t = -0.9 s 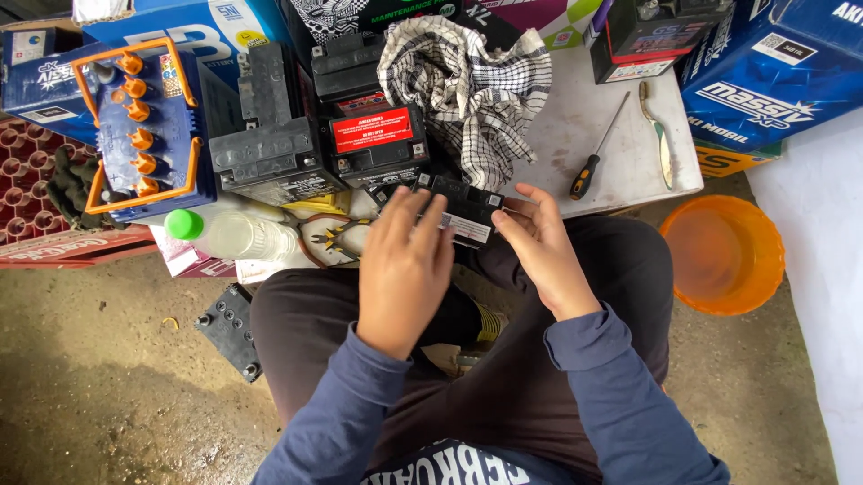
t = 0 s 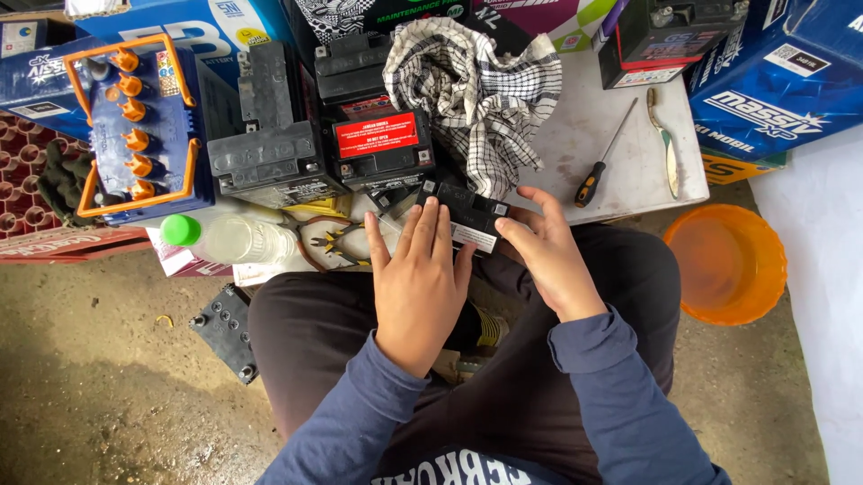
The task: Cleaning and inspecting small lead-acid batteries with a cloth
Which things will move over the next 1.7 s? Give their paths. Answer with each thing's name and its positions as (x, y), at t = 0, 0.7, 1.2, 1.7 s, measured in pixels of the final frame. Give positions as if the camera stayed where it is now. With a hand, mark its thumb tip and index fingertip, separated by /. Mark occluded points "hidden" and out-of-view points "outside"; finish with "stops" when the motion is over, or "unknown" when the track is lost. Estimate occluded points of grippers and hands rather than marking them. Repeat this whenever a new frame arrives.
left hand: (473, 240)/(445, 207) (442, 203)/(423, 195) (430, 199)/(423, 187) (426, 197)/(424, 186)

